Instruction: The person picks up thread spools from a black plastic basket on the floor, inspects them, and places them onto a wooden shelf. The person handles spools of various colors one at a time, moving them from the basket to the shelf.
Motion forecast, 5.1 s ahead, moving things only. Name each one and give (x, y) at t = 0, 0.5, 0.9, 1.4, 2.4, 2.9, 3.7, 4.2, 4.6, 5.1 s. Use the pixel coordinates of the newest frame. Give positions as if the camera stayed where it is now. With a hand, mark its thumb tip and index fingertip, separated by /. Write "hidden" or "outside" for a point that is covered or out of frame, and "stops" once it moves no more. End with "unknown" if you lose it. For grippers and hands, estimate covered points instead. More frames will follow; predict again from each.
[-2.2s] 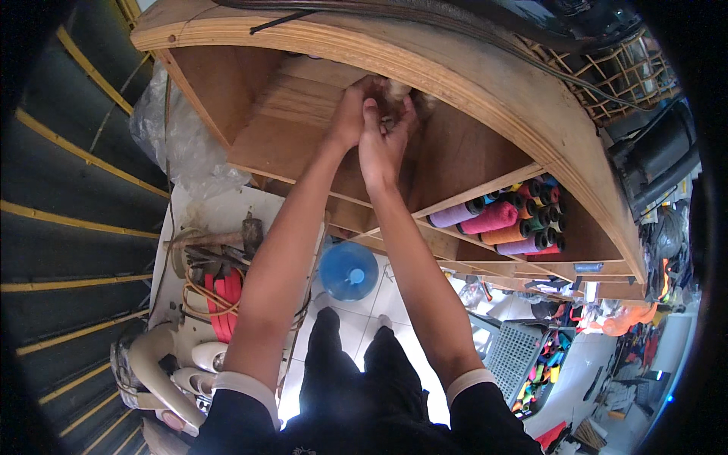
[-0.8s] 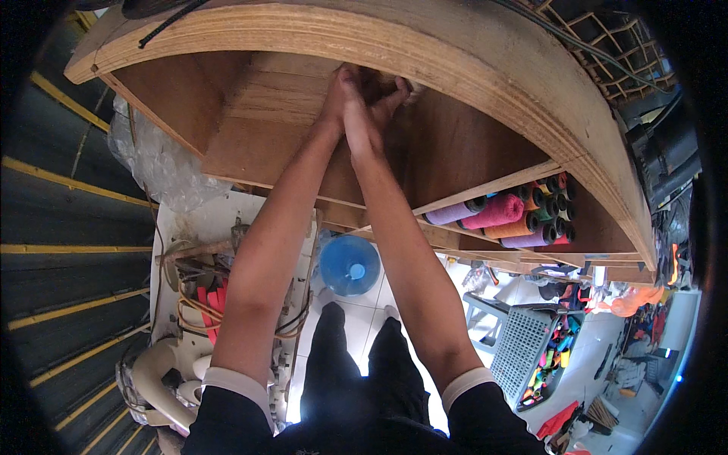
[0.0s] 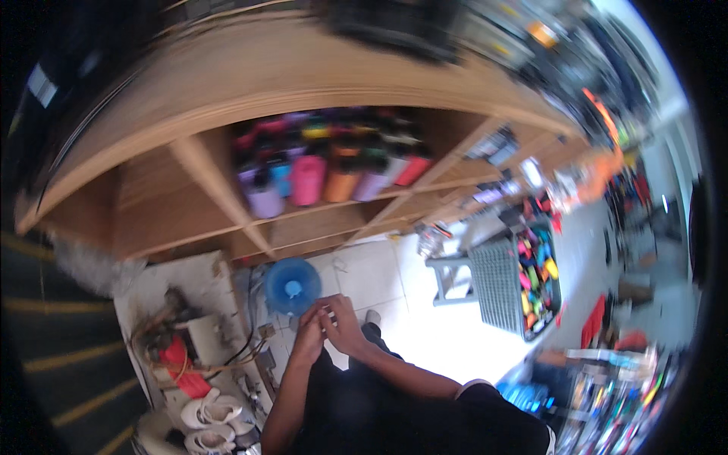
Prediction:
teal thread spool: hidden (539, 254) (539, 254) (539, 254) (539, 254) (535, 249) (521, 242) stops
left hand: (317, 306)/(329, 303) (312, 330)/(316, 334) (356, 312)/(351, 314) (422, 265)/(414, 265) (416, 340)/(410, 342) (425, 320)/(419, 322) (419, 329)/(412, 331) (419, 332)/(413, 334) (420, 326)/(413, 328) (470, 289)/(461, 292)
right hand: (325, 313)/(322, 305) (434, 346)/(433, 348) (457, 344)/(454, 346) (506, 300)/(505, 298) (511, 255)/(514, 253) (530, 259)/(538, 250) (523, 252)/(529, 243) (521, 266)/(525, 258) (523, 259)/(529, 252) (532, 267)/(531, 268)

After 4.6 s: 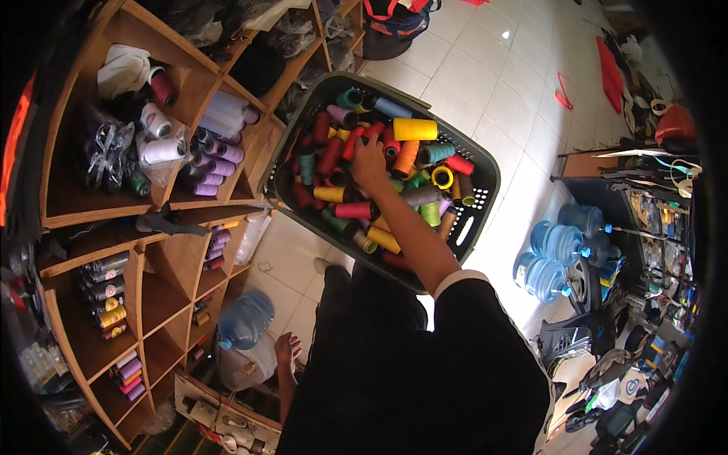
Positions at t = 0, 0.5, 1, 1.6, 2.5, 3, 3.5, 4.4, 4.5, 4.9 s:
small red thread spool: (373, 134) (358, 159) (304, 247) (293, 263) (347, 173) hidden hidden hidden hidden hidden
orange thread spool: (406, 157) (406, 157) (406, 157) (406, 157) (406, 157) (406, 157) (407, 157) (354, 166) stops
left hand: (288, 334)/(291, 333) (274, 301)/(279, 299) (264, 216)/(279, 215) (260, 230)/(262, 235) (266, 265)/(269, 262) (301, 329)/(302, 331) (296, 323)/(297, 324) (293, 317)/(293, 318) (293, 318)/(294, 319) (295, 306)/(296, 305)
right hand: (358, 159)/(359, 139) (367, 171)/(373, 166) (328, 265)/(332, 238) (316, 270)/(321, 258) (353, 181)/(352, 183) (341, 213)/(344, 205) (387, 167)/(410, 151) (407, 170)/(411, 156) (402, 168)/(411, 152) (402, 167)/(411, 149)

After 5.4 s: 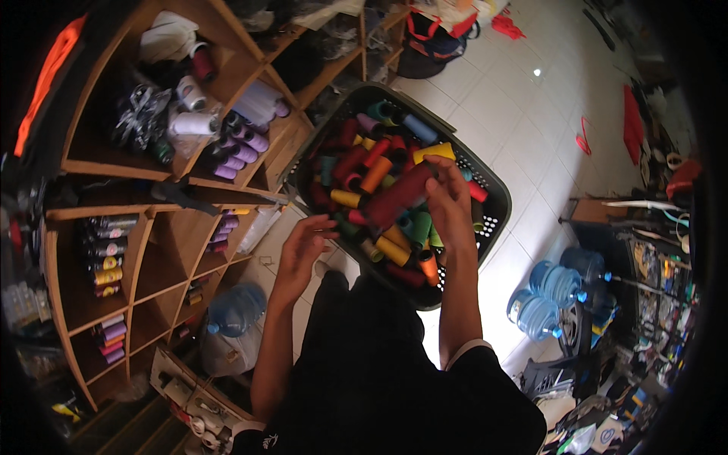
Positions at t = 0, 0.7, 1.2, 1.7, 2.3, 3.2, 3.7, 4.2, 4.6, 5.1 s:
large dark red thread spool: (398, 197) (244, 223) (228, 235) (222, 234) (231, 240) (211, 237) (203, 235) (196, 239) (191, 244) (198, 252)
left hand: (325, 241)/(326, 224) (283, 268)/(239, 263) (262, 273)/(226, 282) (237, 274)/(219, 271) (262, 279)/(229, 292) (216, 283)/(212, 277) (231, 277)/(208, 280) (195, 281)/(191, 274) (179, 287)/(191, 257) (202, 280)/(193, 262)
right hand: (424, 183)/(428, 159) (269, 266)/(264, 247) (265, 263)/(264, 263) (394, 182)/(399, 178) (245, 253)/(241, 243) (328, 210)/(327, 181) (236, 261)/(239, 255) (215, 264)/(222, 260) (212, 273)/(217, 254) (212, 282)/(196, 238)

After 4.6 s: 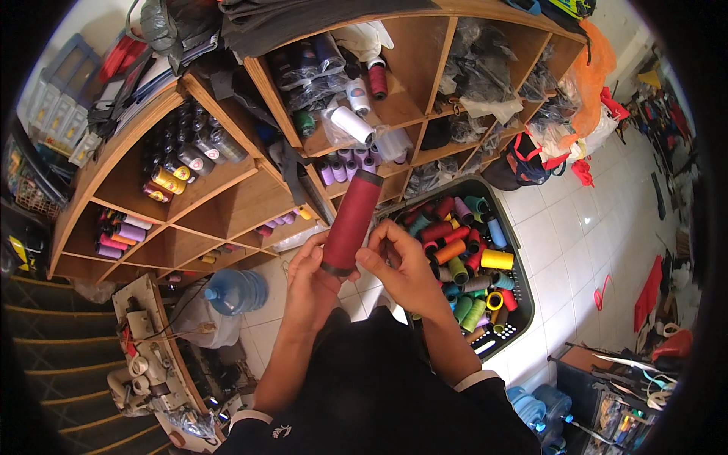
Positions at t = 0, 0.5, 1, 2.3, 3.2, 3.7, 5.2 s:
large dark red thread spool: (351, 223) (348, 232) (235, 276) (119, 310) (97, 256) (100, 223) (106, 218)
left hand: (315, 249)/(336, 231) (333, 256)/(330, 236) (244, 294)/(230, 273) (128, 315)/(121, 311) (102, 266)/(98, 258) (104, 228)/(105, 222) (110, 224)/(113, 220)
right hand: (359, 257)/(367, 244) (353, 264)/(351, 220) (257, 290)/(255, 274) (124, 311)/(120, 297) (96, 269)/(103, 248) (89, 242)/(105, 221) (97, 232)/(107, 223)

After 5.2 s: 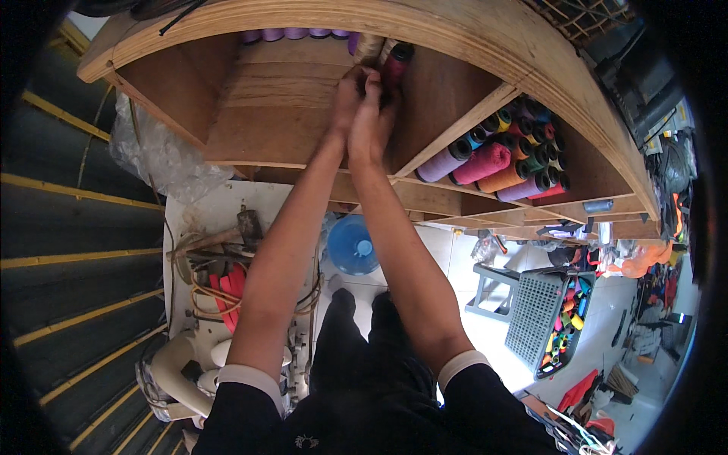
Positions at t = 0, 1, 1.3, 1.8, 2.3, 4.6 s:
left hand: (379, 80)/(379, 77) (383, 304)/(379, 304) (345, 292)/(341, 294) (408, 287)/(405, 288) (466, 261)/(462, 258) (644, 367)/(650, 361)
right hand: (378, 75)/(381, 75) (416, 311)/(414, 307) (449, 340)/(445, 339) (502, 341)/(501, 339) (538, 343)/(536, 342) (553, 340)/(556, 338)

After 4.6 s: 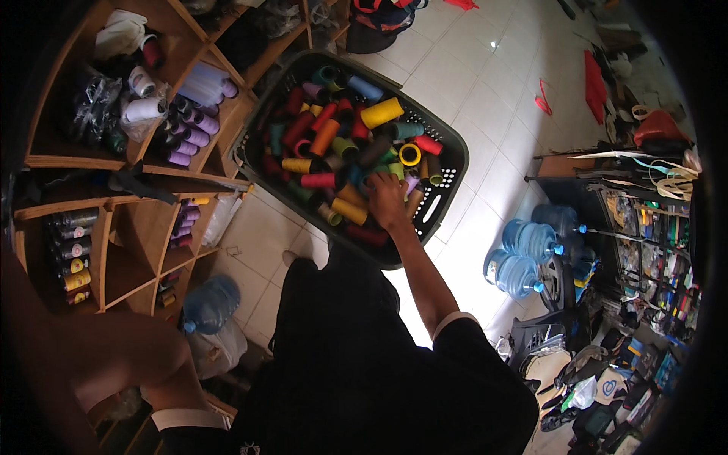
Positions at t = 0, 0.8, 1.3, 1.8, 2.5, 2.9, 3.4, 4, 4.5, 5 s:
blue-teal thread spool: (357, 176) (387, 168) (429, 167) (427, 173) stops
bright red thread spool: (427, 144) (427, 144) (427, 144) (424, 145) (445, 149) (435, 166) (435, 150) stops
right hand: (370, 190)/(370, 184) (395, 157)/(409, 155) (417, 176)/(434, 168) (427, 151)/(433, 158) (451, 152)/(458, 157) (450, 162)/(459, 165) (436, 162)/(448, 154) (373, 201)/(388, 187) (377, 169)/(391, 151) (380, 161)/(393, 158)

